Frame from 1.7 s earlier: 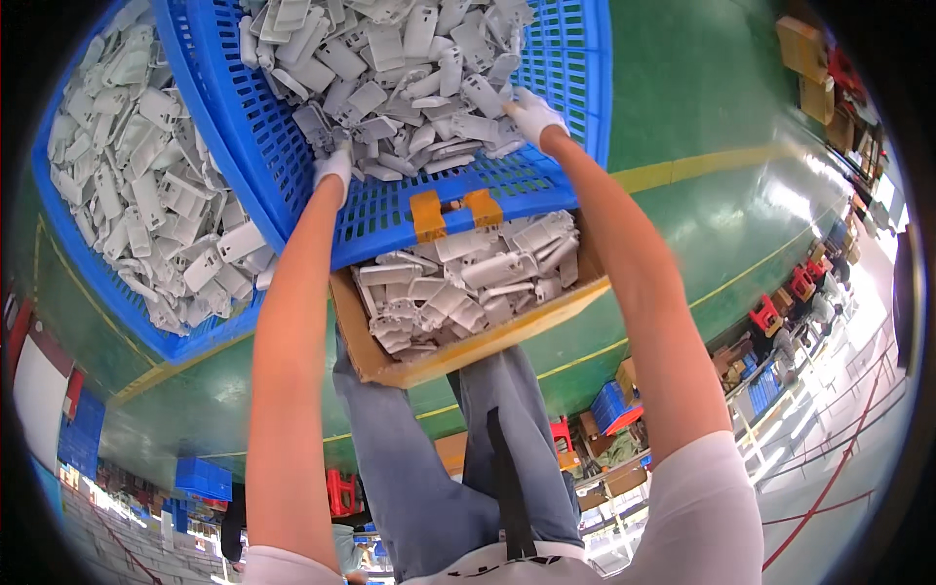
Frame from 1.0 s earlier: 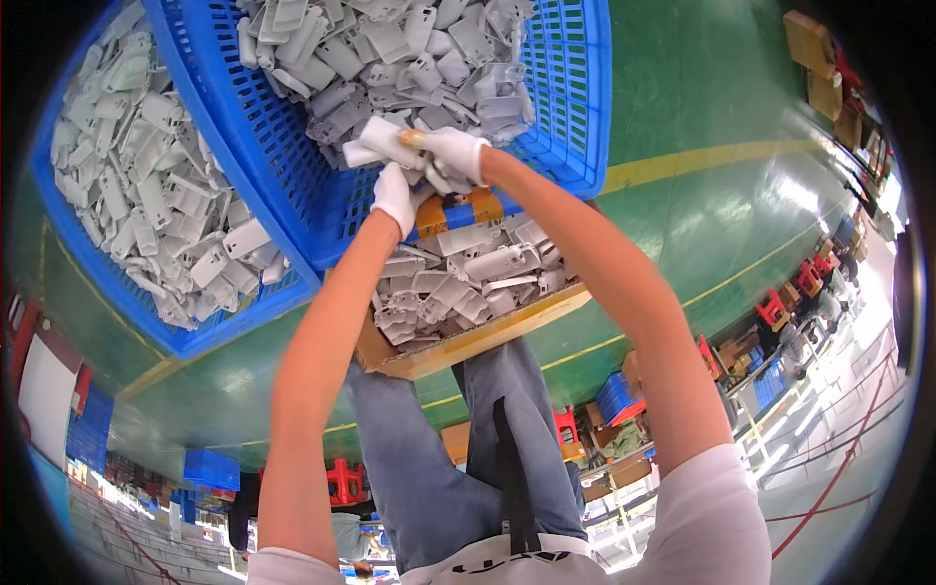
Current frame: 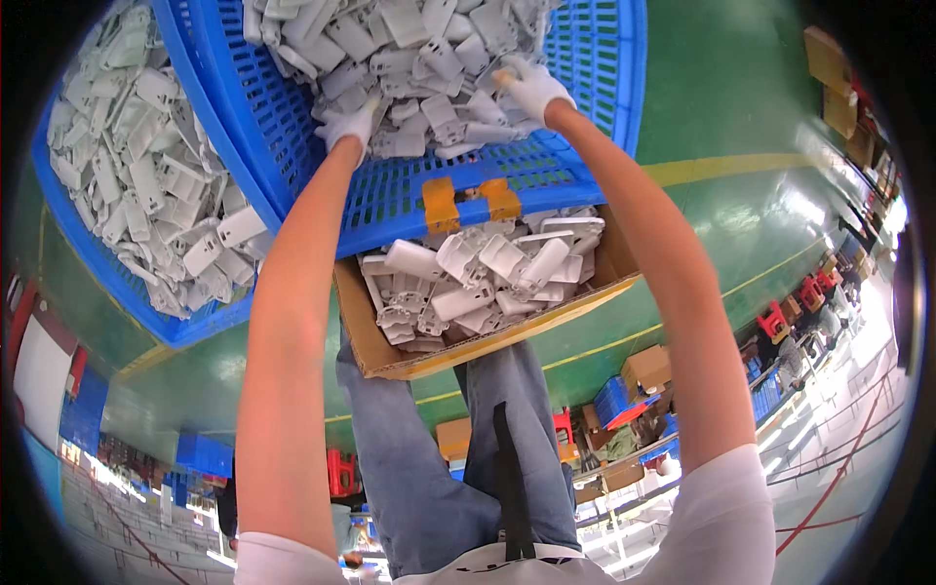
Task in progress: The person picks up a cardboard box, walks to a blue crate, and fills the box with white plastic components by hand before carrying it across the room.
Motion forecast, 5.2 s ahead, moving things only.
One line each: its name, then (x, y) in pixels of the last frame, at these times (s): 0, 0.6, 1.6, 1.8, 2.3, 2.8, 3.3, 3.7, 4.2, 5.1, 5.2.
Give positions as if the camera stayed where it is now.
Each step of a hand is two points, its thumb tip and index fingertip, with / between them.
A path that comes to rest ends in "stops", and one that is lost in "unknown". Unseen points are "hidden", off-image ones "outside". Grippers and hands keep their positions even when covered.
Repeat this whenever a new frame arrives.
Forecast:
handful of white plastic cases: hidden hidden hidden hidden (437, 127) (482, 120) (505, 174) (478, 247) hidden hidden hidden
left hand: (407, 91)/(348, 104) (463, 116)/(455, 108) (408, 135)/(391, 143) (371, 127)/(336, 126) (401, 108)/(407, 113) (475, 96)/(475, 105) (511, 209)/(483, 180) (443, 288)/(431, 277) (442, 293)/(425, 269) (492, 320)/(504, 314) (492, 308)/(499, 307)
right hand: (523, 74)/(526, 64) (450, 133)/(440, 131) (580, 286)/(572, 274) (524, 137)/(516, 125) (442, 109)/(448, 102) (472, 121)/(469, 104) (529, 211)/(525, 191) (517, 291)/(510, 274) (555, 273)/(563, 264) (559, 250)/(544, 249) (575, 232)/(557, 230)

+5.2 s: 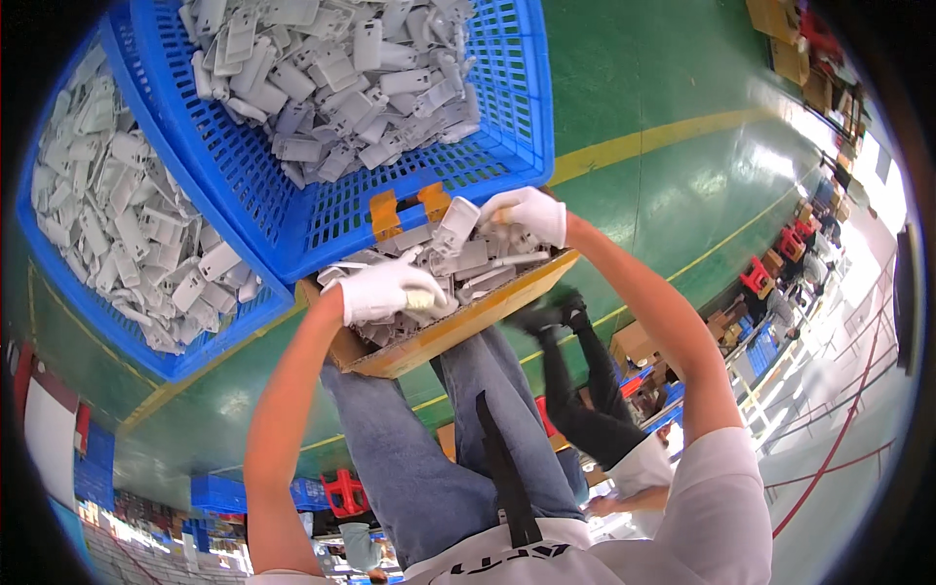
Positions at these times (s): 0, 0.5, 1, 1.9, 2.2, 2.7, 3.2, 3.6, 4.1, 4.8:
handful of white plastic cases: hidden hidden hidden (430, 118) (403, 157) (451, 264) hidden hidden hidden hidden
left hand: (425, 302)/(434, 301) (344, 186)/(319, 163) (318, 157)/(281, 164) (383, 92)/(390, 96) (427, 150)/(406, 130) (441, 297)/(428, 303) (396, 289)/(372, 258) (414, 313)/(420, 257) (410, 304)/(418, 280) (389, 211)/(366, 203)
right hand: (492, 224)/(478, 225) (448, 226)/(441, 216) (455, 222)/(445, 222) (377, 127)/(383, 123) (399, 171)/(402, 179) (467, 281)/(474, 276) (486, 262)/(471, 255) (452, 242)/(429, 211) (460, 272)/(437, 268) (439, 184)/(442, 184)

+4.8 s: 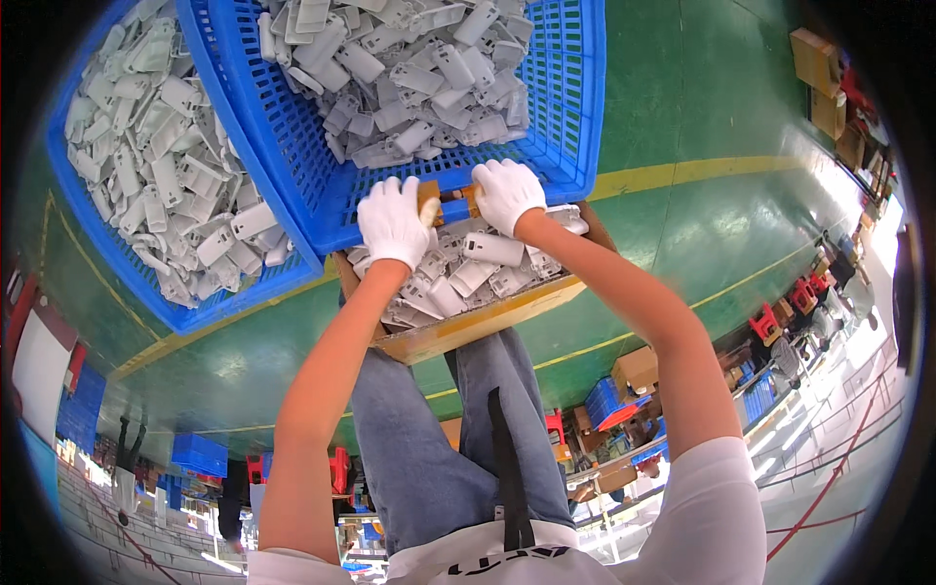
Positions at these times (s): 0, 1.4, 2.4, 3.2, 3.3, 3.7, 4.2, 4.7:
handful of white plastic cases: hidden hidden (435, 225) (471, 254) (476, 255) hidden hidden hidden
left hand: (434, 198)/(413, 187) (360, 94)/(381, 105) (428, 242)/(425, 220) (460, 290)/(429, 272) (458, 283)/(430, 272) (464, 272)/(439, 266) (387, 265)/(368, 256) (365, 303)/(361, 294)
right hand: (484, 181)/(488, 182) (471, 68)/(492, 55) (462, 235)/(457, 213) (512, 273)/(511, 254) (519, 265)/(518, 250) (533, 223)/(515, 197) (576, 205)/(587, 190) (571, 224)/(578, 222)

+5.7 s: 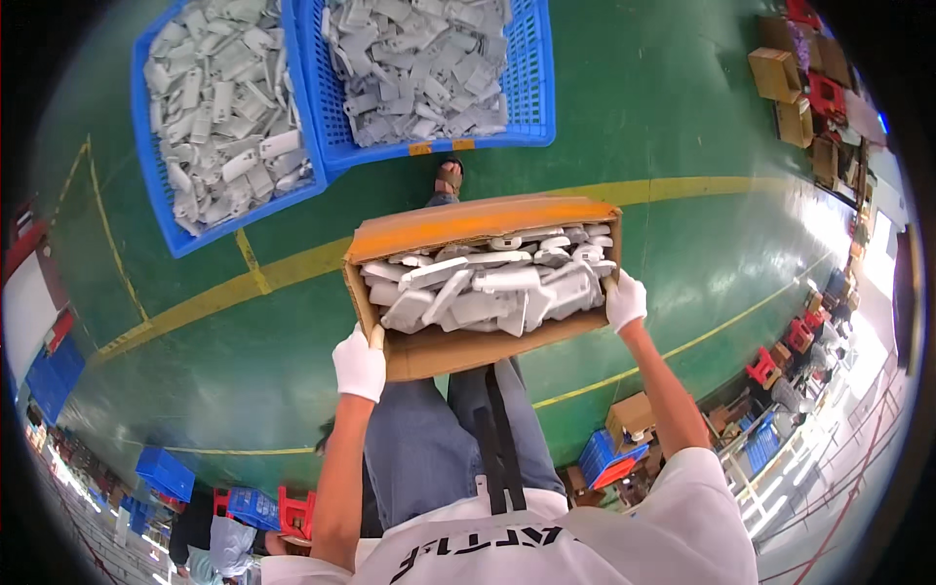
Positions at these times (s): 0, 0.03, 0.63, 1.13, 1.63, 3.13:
cardboard box: (486, 287) (492, 295) (756, 292) (864, 194) hidden hidden
left hand: (379, 322)/(365, 327) (378, 336)/(364, 339) (578, 271)/(535, 262) (840, 124)/(831, 115) unknown
right hand: (611, 272)/(610, 270) (618, 284)/(616, 280) (770, 311)/(762, 317) (848, 232)/(841, 239) unknown

